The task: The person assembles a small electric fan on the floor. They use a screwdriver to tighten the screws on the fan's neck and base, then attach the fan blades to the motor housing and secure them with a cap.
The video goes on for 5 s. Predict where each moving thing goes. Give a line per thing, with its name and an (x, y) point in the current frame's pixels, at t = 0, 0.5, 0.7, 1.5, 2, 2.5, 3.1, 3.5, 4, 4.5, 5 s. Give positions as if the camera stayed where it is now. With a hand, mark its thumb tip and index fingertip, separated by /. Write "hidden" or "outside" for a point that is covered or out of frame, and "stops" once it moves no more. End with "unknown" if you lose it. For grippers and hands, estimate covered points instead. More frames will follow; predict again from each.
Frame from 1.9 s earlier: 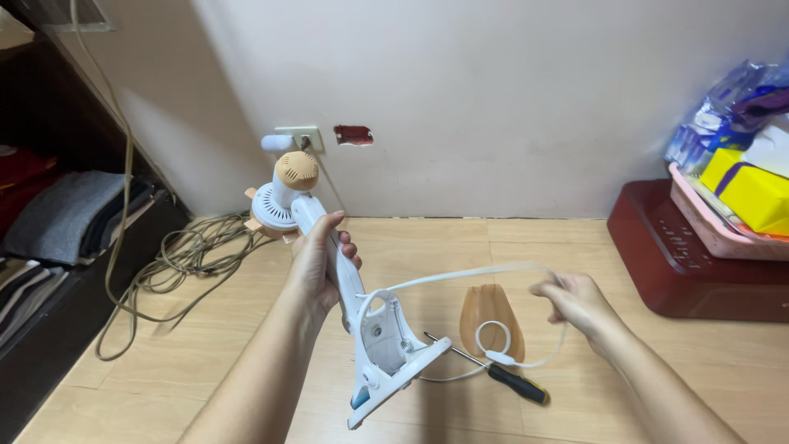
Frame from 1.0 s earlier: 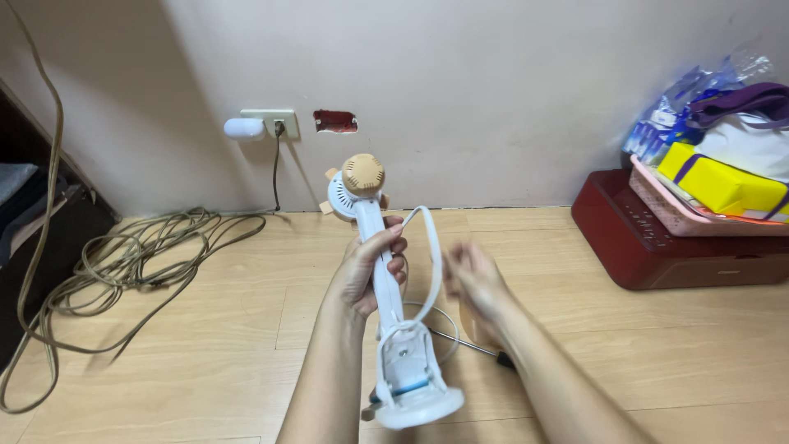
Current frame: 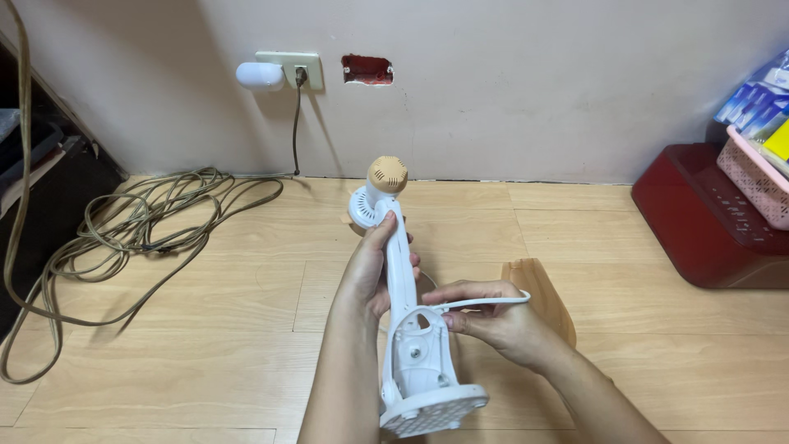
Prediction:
white clip-on fan body with cord: (402, 290) (419, 285) (423, 285) (433, 293) (434, 298) (440, 298) (435, 290) (441, 302) stops
left hand: (392, 211)/(401, 225) (404, 210)/(423, 231) (412, 213)/(432, 238) (420, 224)/(442, 248) (425, 226)/(440, 242) (433, 229)/(454, 246) (412, 221)/(430, 237) (430, 226)/(440, 239) (427, 222)/(429, 233) (427, 227)/(446, 244) (424, 219)/(439, 228)
right hand: (446, 318)/(431, 303) (457, 323)/(448, 306) (463, 318)/(457, 303) (466, 336)/(446, 306) (457, 361)/(436, 311) (462, 367)/(442, 312) (450, 344)/(443, 318) (447, 359)/(443, 339) (457, 355)/(456, 333) (447, 350)/(447, 333) (447, 361)/(458, 311)

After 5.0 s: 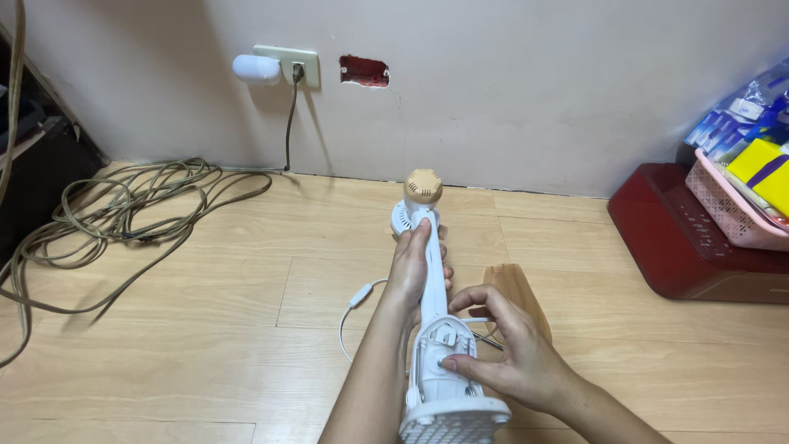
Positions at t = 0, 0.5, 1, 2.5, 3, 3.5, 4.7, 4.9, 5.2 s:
white clip-on fan body with cord: (434, 300) (430, 296) (432, 298) (450, 299) (445, 295) (440, 297) (441, 273) (476, 258) (528, 258)
left hand: (424, 220)/(436, 230) (417, 219)/(432, 233) (423, 223)/(431, 231) (444, 220)/(468, 231) (430, 217)/(460, 227) (425, 225)/(454, 238) (434, 219)/(418, 201) (487, 231)/(452, 195) (576, 246)/(534, 213)
right hand: (445, 359)/(457, 311) (438, 352)/(441, 314) (447, 344)/(441, 328) (469, 318)/(459, 312) (476, 332)/(472, 313) (466, 321)/(470, 304) (489, 317)/(499, 285) (543, 361)/(542, 309) (570, 297)/(566, 294)

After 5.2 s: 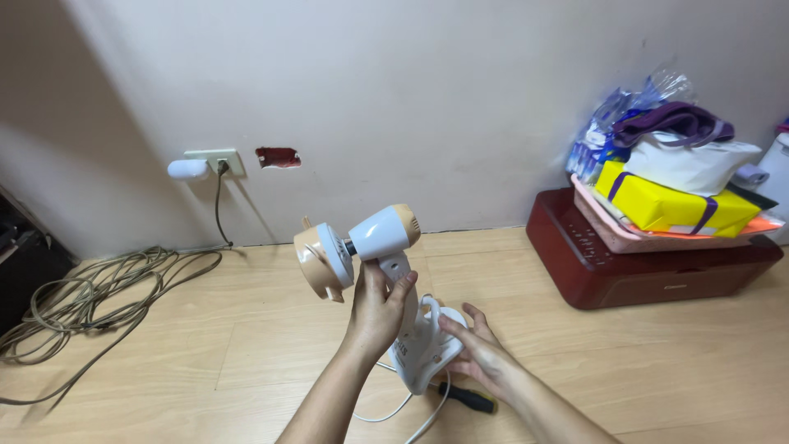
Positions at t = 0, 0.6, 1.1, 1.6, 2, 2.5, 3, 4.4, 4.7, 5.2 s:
white clip-on fan body with cord: (402, 286) (436, 254) (417, 275) (422, 258) (419, 264) (430, 260) (416, 264) (415, 323) (415, 320) (419, 308)
left hand: (412, 272)/(388, 251) (463, 279)/(416, 241) (440, 258)/(411, 265) (443, 262)/(392, 253) (440, 251)/(410, 250) (454, 252)/(415, 244) (440, 260)/(402, 249) (389, 241)/(402, 251) (336, 243)/(411, 267) (443, 294)/(450, 304)
right hand: (445, 313)/(465, 310) (462, 282)/(495, 278) (465, 297)/(503, 293) (482, 281)/(509, 289) (481, 286)/(512, 289) (477, 293)/(514, 289) (477, 287)/(524, 278) (506, 392)/(434, 322) (500, 426)/(443, 380) (509, 399)/(437, 360)

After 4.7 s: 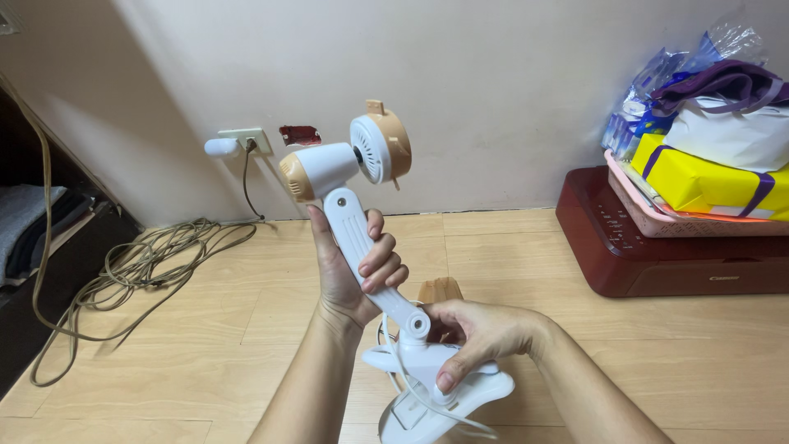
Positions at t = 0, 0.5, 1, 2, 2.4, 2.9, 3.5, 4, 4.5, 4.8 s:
white clip-on fan body with cord: (376, 284) (382, 274) (326, 264) (255, 249) (265, 237) (275, 243) (291, 245) (285, 255) (284, 234) (273, 234)
screwdriver with black and yellow handle: (455, 358) (451, 361) (449, 363) (256, 275) (244, 279) (210, 274) (238, 285) (223, 284) (269, 205) (242, 213)
left hand: (303, 209)/(371, 235) (400, 261)/(415, 272) (327, 272)/(342, 269) (252, 247)/(273, 250) (256, 247)/(275, 237) (265, 244)/(288, 234) (288, 249)/(307, 246) (270, 255)/(293, 248) (268, 236)/(303, 226) (270, 236)/(304, 226)
right hand: (443, 387)/(411, 344) (451, 362)/(404, 325) (468, 376)/(455, 341) (360, 300)/(351, 272) (344, 312)/(340, 287) (332, 301)/(314, 277) (345, 319)/(327, 295) (338, 311)/(324, 286) (328, 232)/(359, 217) (315, 244)/(335, 219)

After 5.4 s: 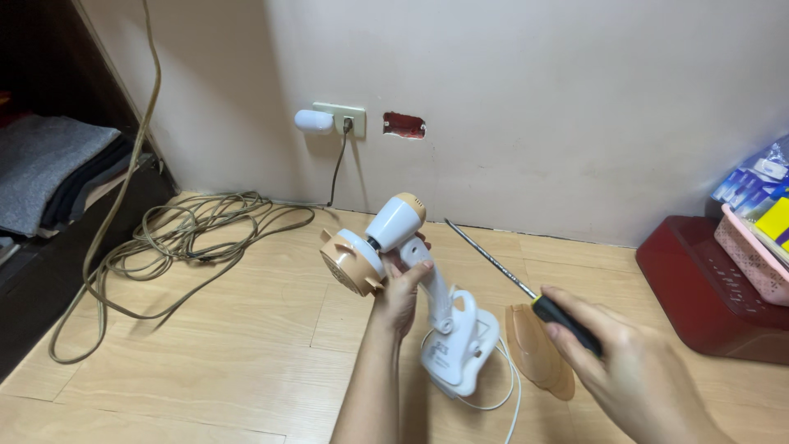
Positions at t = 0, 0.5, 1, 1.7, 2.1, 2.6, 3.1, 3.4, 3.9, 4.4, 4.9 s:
white clip-on fan body with cord: (427, 279) (430, 286) (432, 297) (422, 312) (419, 314) (403, 286) (420, 284) (429, 283) (433, 283) (441, 276) (456, 290)
screwdriver with black and yellow handle: (536, 300) (526, 313) (513, 305) (787, 253) (726, 289) (635, 289) (574, 413) (578, 403) (645, 397) stops
left hand: (430, 264)/(410, 235) (425, 268)/(411, 240) (433, 272)/(424, 252) (423, 283)/(415, 260) (422, 287)/(414, 265) (403, 261)/(391, 241) (404, 249)/(391, 225) (405, 247)/(392, 225) (410, 245)/(394, 230) (416, 237)/(399, 223) (417, 246)/(437, 246)
right hand: (552, 326)/(550, 285) (574, 360)/(538, 307) (566, 343)/(523, 293) (516, 350)/(501, 298) (550, 372)/(509, 309) (575, 339)/(565, 296) outside/(577, 422) (536, 412)/(572, 391) (532, 356)/(527, 327) (543, 352)/(539, 329) (498, 383)/(569, 330)

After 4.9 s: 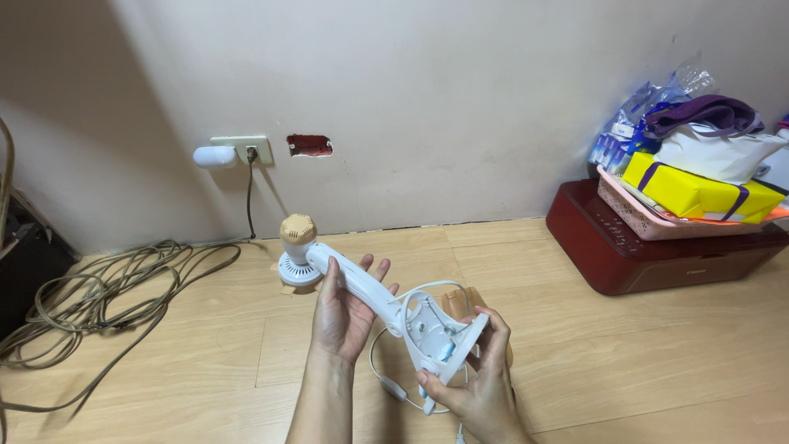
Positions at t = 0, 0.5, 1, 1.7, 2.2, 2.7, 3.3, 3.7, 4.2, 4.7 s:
white clip-on fan body with cord: (374, 296) (349, 292) (323, 319) (308, 301) (279, 256) (268, 267) (213, 284) (210, 286) (194, 285) (222, 286)
screwdriver with black and yellow handle: (505, 359) (505, 359) (493, 361) (443, 370) (453, 374) (398, 378) (417, 330) (417, 330) (405, 328) (392, 324)
left hand: (330, 263)/(353, 257) (351, 265)/(365, 283) (290, 286)/(316, 309) (279, 272)/(309, 285) (258, 244)/(297, 252) (234, 261)/(277, 264) (173, 284)/(223, 281) (173, 277)/(218, 278) (156, 276)/(206, 279) (195, 275)/(237, 286)
right hand: (424, 375)/(477, 309) (439, 382)/(445, 337) (502, 394)/(510, 388) (507, 409)/(495, 361) (495, 405)/(493, 363) (457, 400)/(455, 367) (412, 375)/(409, 339) (400, 379)/(390, 354) (384, 381)/(376, 363) (411, 393)/(401, 348)

